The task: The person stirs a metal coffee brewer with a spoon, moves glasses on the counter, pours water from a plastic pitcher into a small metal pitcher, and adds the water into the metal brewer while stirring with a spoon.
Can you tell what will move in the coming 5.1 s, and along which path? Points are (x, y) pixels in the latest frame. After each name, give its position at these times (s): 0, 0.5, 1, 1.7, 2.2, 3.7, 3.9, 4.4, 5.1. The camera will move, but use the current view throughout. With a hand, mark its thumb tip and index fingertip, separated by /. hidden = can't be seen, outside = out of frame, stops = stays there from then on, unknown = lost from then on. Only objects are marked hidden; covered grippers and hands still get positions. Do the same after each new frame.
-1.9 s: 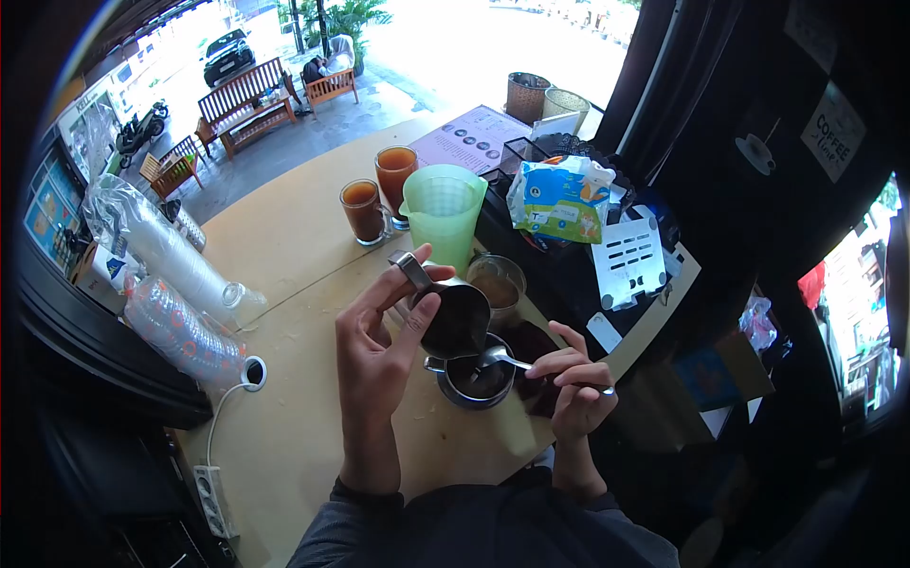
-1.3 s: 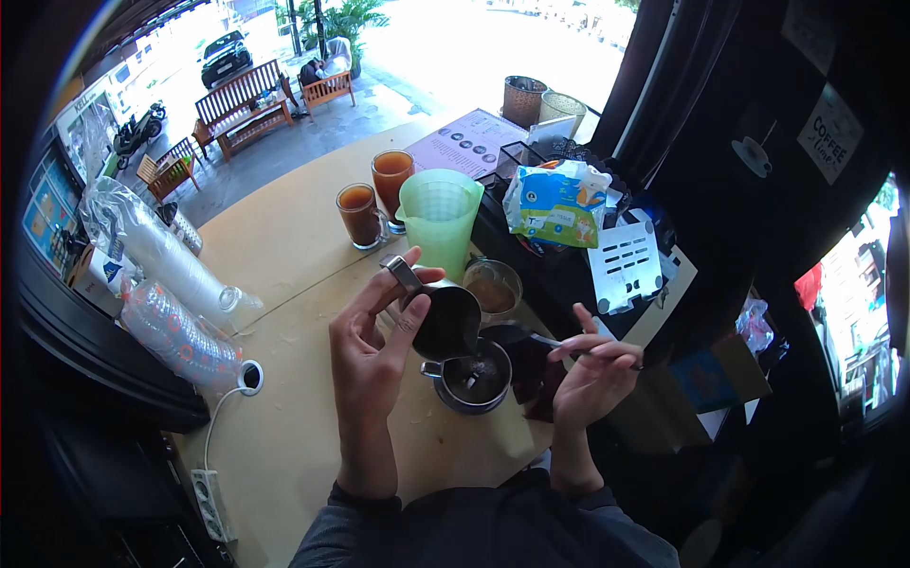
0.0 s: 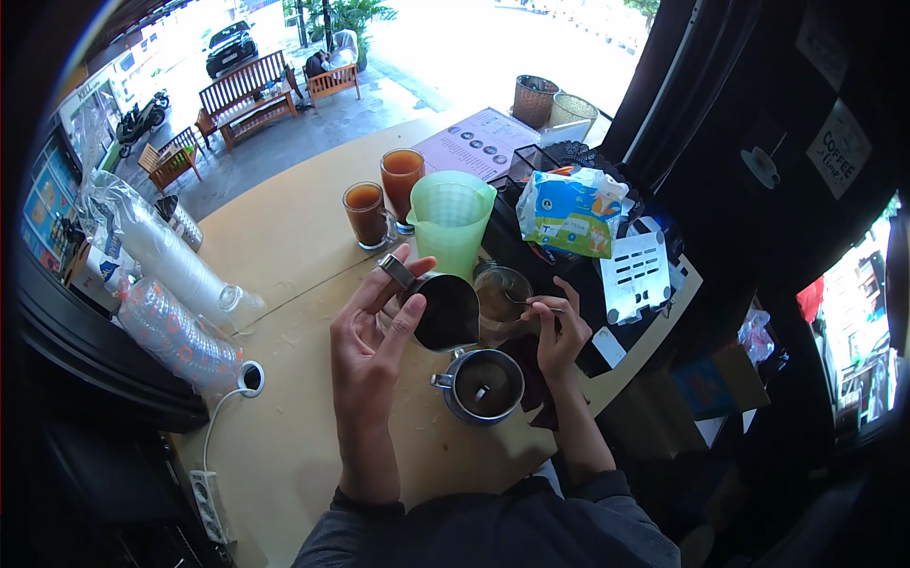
small steel pitcher: (443, 310) (444, 313) (450, 323) (459, 338) (474, 351) (469, 350) (468, 349) (474, 353) (484, 354)
metal spoon: (530, 302) (529, 304) (539, 318) (535, 403) (535, 397) (541, 379) (541, 379) (540, 390) (555, 401)
right hand: (540, 301)/(534, 303) (538, 303)/(534, 306) (552, 332)/(554, 327) (584, 441)/(568, 419) (570, 431)/(564, 418) (475, 426)/(509, 346) (474, 427)/(512, 348) (533, 415)/(550, 359) (603, 417)/(584, 406)

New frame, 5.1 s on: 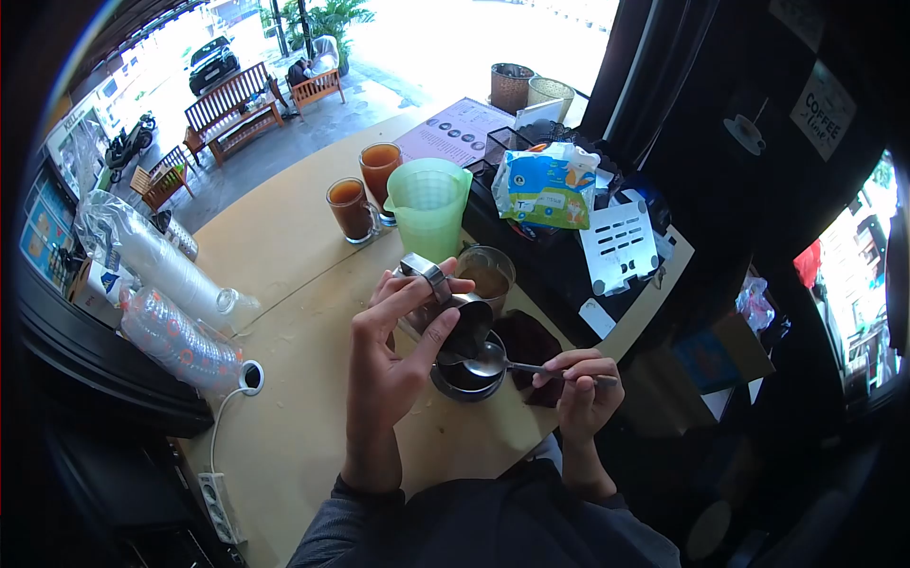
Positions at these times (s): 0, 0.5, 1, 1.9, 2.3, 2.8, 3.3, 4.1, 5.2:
small steel pitcher: (454, 321) (449, 318) (448, 316) (445, 313) (447, 315) (450, 316) (449, 314) (442, 310) (440, 306)
metal spoon: (537, 369) (533, 369) (513, 365) (509, 364) (511, 371) (512, 372) (510, 367) (515, 364) (499, 371)
right hand: (584, 381)/(566, 372) (585, 373)/(565, 368) (542, 386)/(526, 373) (541, 395)/(523, 374) (555, 396)/(529, 379) (552, 399)/(529, 379) (557, 395)/(529, 373) (560, 408)/(534, 378) (514, 422)/(516, 390)

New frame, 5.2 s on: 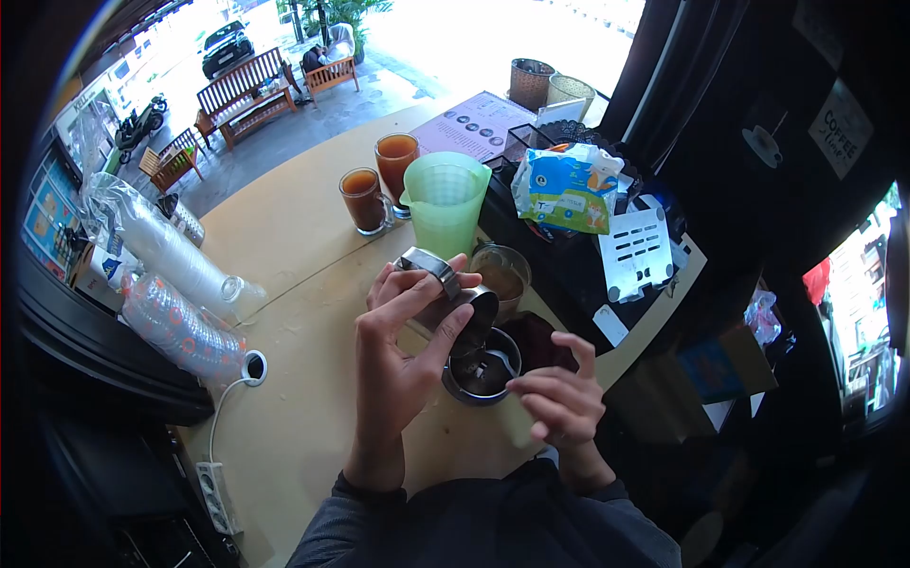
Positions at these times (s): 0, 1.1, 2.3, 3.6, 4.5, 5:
small steel pitcher: (459, 311) (464, 315) (444, 289) (411, 266) (402, 268) (431, 276)
metal spoon: (515, 379) (515, 379) (561, 302) (511, 264) (506, 265) (541, 293)
left hand: (465, 312)/(468, 280) (464, 311)/(467, 276) (408, 272)/(397, 226) (375, 257)/(368, 218) (366, 257)/(361, 220) (401, 263)/(395, 222)
right hand: (530, 434)/(532, 400) (576, 401)/(528, 385) (635, 333)/(601, 315) (517, 249)/(515, 259) (516, 249)/(511, 261) (601, 284)/(576, 289)

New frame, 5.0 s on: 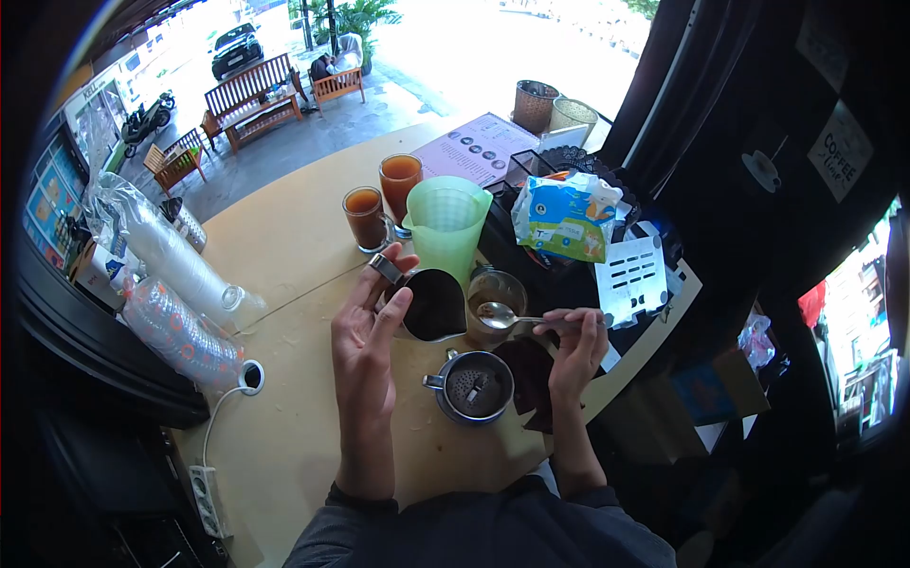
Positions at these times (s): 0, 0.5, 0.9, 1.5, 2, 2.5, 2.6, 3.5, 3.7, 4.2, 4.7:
small steel pitcher: (431, 304) (456, 341) (461, 347) (468, 346) (465, 348) (464, 346) (466, 348) (470, 355) (468, 358) (466, 360) (463, 364)
metal spoon: (536, 319) (521, 399) (520, 400) (531, 394) (516, 401) (518, 391) (518, 382) (525, 394) (517, 394) (522, 407) (514, 400)
left hand: (403, 291)/(398, 249) (436, 314)/(449, 282) (449, 327)/(468, 297) (459, 329)/(473, 299) (454, 332)/(468, 302) (456, 331)/(469, 303) (460, 333)/(476, 305) (462, 343)/(478, 313) (465, 346)/(483, 321) (458, 342)/(469, 305) (459, 347)/(472, 310)
right hand: (595, 313)/(571, 316) (568, 441)/(545, 410) (562, 430)/(544, 409) (584, 427)/(560, 409) (554, 413)/(530, 401) (570, 395)/(537, 390) (569, 395)/(538, 390) (574, 403)/(545, 398) (564, 416)/(535, 405) (573, 426)/(543, 417) (559, 414)/(529, 405)

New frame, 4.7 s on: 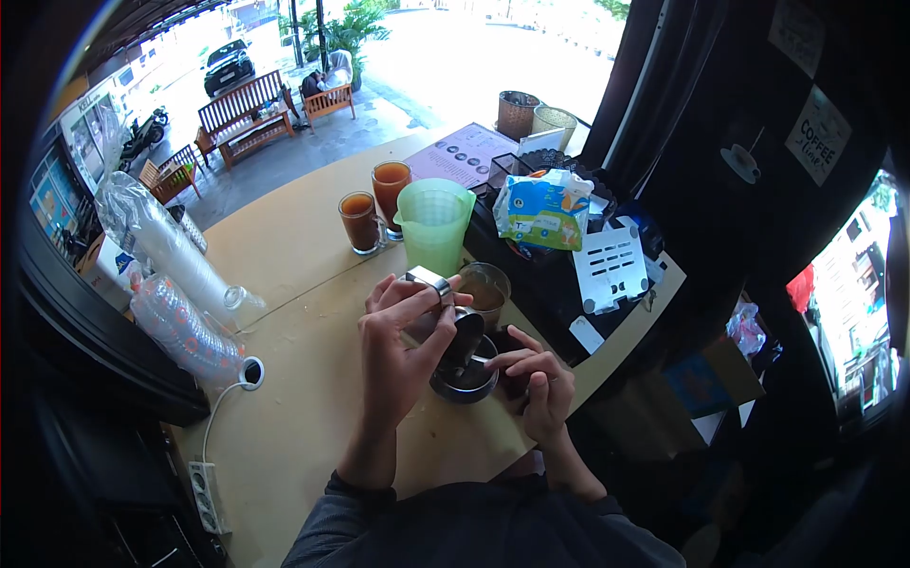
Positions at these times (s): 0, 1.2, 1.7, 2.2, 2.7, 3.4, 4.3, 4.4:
small steel pitcher: (448, 328) (447, 322) (431, 319) (440, 315) (443, 312) (445, 309) (438, 293) (439, 296)
metal spoon: (496, 364) (496, 361) (501, 359) (495, 365) (492, 357) (487, 363) (509, 378) (499, 387)
left hand: (444, 312)/(455, 280) (440, 290)/(444, 272) (432, 295)/(429, 267) (447, 306)/(443, 274) (453, 303)/(446, 268) (454, 311)/(451, 277) (403, 282)/(394, 241) (405, 281)/(397, 241)
right hand: (538, 373)/(512, 370) (549, 382)/(518, 373) (556, 377)/(522, 371) (538, 387)/(510, 378) (530, 379)/(507, 368) (537, 375)/(510, 371) (469, 401)/(512, 333) (455, 402)/(504, 329)

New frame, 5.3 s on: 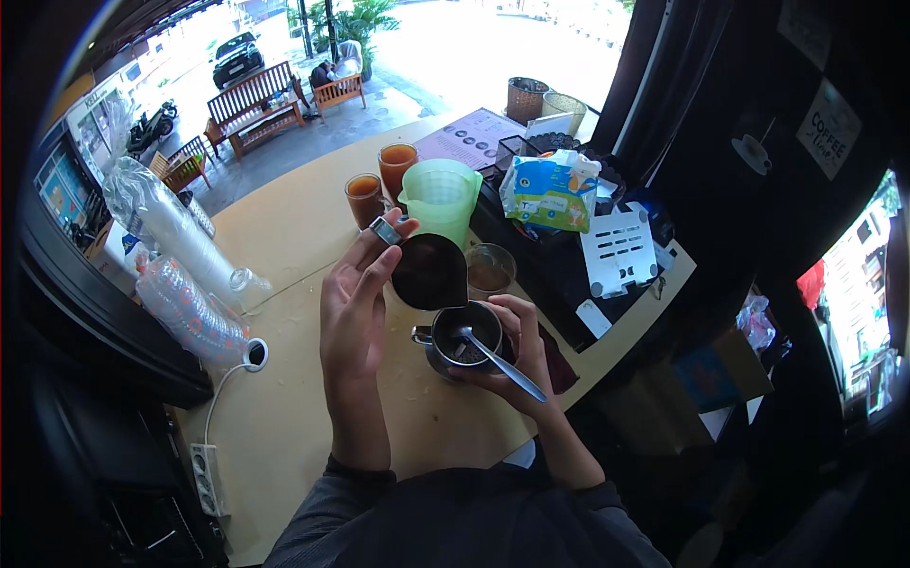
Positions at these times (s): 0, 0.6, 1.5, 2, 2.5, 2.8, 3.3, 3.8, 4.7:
small steel pitcher: (427, 271) (383, 293) (406, 344) (408, 349) (396, 377) hidden hidden hidden hidden
metal spoon: (498, 361) (509, 354) (426, 312) (440, 312) (418, 352) (421, 389) (424, 396) stops
metal coffee brewer: (465, 338) (471, 329) (393, 311) (401, 313) (385, 342) (393, 369) stops
glass mug of dark coffee: hidden (459, 370) (459, 370) (459, 370) (459, 370) (460, 351) (399, 304) (347, 263) (318, 219)
left hand: (394, 249)/(396, 213) (348, 266)/(359, 256) (350, 293)/(387, 288) (371, 298)/(388, 304) (361, 315)/(380, 318) (376, 331)/(388, 341) (371, 316)/(368, 307) (374, 290)/(351, 257) (337, 240)/(316, 219)
right hand: (450, 375)/(493, 300) (457, 370)/(499, 289) (402, 342)/(382, 276) (429, 349)/(395, 273) (467, 407)/(464, 307) (450, 379)/(460, 317) (407, 336)/(414, 276) (362, 290)/(363, 239) (324, 245)/(334, 199)

